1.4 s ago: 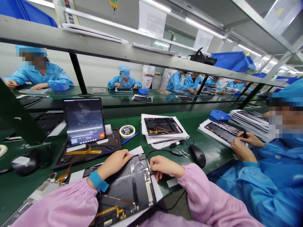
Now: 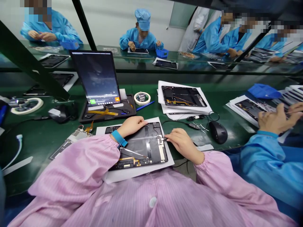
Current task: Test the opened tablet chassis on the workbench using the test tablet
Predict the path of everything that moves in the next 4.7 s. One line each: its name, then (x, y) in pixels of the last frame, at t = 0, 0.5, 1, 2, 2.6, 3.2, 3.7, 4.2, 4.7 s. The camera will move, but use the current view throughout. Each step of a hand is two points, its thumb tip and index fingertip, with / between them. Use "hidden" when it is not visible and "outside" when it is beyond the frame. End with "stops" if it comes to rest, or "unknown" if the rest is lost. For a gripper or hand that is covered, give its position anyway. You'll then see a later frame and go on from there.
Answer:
black plug cable: (167, 139) (165, 136) (165, 136) hidden (165, 137) (164, 126) (169, 133) (168, 134) (167, 136)
black adapter cable: (194, 125) (194, 125) (194, 125) (194, 125) (194, 125) (194, 125) (194, 125) (196, 133) (196, 136)
left hand: (147, 121)/(141, 126) (96, 91)/(99, 91) (89, 97)/(83, 95) (109, 96)/(103, 83) (136, 107)/(134, 104) (150, 123)/(142, 127) (149, 122)/(142, 127) stops

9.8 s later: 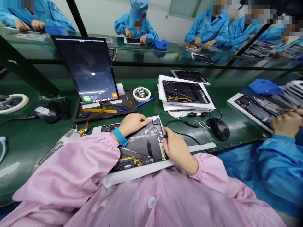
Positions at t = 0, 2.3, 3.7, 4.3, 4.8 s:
opened black tablet chassis: (138, 145) (130, 148) stops
blue pen: (146, 102) (146, 102) (153, 102) (178, 123) (175, 124)
left hand: (152, 119)/(143, 126) (153, 120)/(145, 124) (87, 97)/(82, 99) (133, 134)/(124, 134) (134, 133)/(125, 133)

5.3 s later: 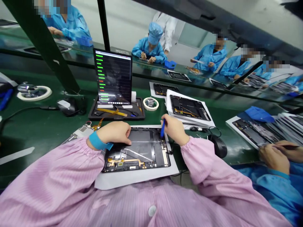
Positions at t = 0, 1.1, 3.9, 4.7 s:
opened black tablet chassis: (138, 149) (136, 150) hidden (160, 86)
opened black tablet chassis: (189, 108) (189, 108) (193, 93) (145, 144)
white paper sheet: hidden hidden (170, 114) (143, 150)
blue pen: (163, 128) (152, 114) stops
left hand: (131, 143)/(125, 139) (125, 140)/(125, 141) (125, 114)/(126, 116) (129, 134)/(129, 135)
right hand: (163, 122)/(162, 120) (148, 127)/(150, 124) (205, 104)/(202, 101) (137, 138)/(136, 137)

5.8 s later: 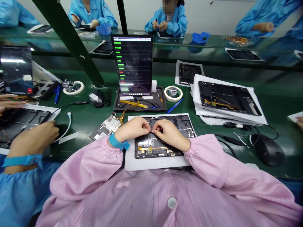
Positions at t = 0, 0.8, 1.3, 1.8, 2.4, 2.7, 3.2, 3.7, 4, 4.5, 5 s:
black plug cable: (226, 146) (226, 146) (226, 146) (205, 137) (212, 132) (199, 140) (196, 140) (197, 141) (196, 140) (200, 141) (198, 141)
orange flex ribbon cable: (150, 131) (152, 130) (143, 129) stops
left hand: (148, 131)/(150, 133) (155, 125)/(154, 124) (144, 91)/(140, 78) (173, 118)/(169, 118) (176, 119)/(172, 120) stops
right hand: (153, 131)/(154, 131) (158, 123)/(157, 122) (158, 123)/(156, 122) (212, 138)/(209, 138) (215, 134)/(212, 135) (206, 140)/(199, 138) (202, 140)/(195, 137) (205, 143)/(196, 138) (202, 144)/(196, 135) (208, 142)/(200, 141) (203, 142)/(197, 140)

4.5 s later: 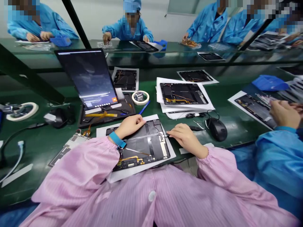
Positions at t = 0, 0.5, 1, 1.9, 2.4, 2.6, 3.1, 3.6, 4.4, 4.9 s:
black plug cable: (169, 134) (167, 134) (165, 133) (166, 132) (166, 132) (166, 132) (165, 132) (175, 129) (172, 135) (166, 135)
left hand: (145, 121)/(141, 124) (145, 121)/(141, 124) (77, 98)/(77, 92) (99, 105)/(94, 94) (101, 104)/(100, 93) (101, 97)/(100, 84) (133, 110)/(134, 109) (145, 120)/(141, 125) stops
right hand: (171, 133)/(166, 134) (168, 135)/(164, 134) (167, 135)/(164, 133) (167, 135)/(165, 132) (167, 135)/(165, 132) (167, 135)/(165, 132) (168, 134)/(163, 131) (168, 133)/(166, 124) (172, 133)/(169, 128) (165, 133)/(166, 135)

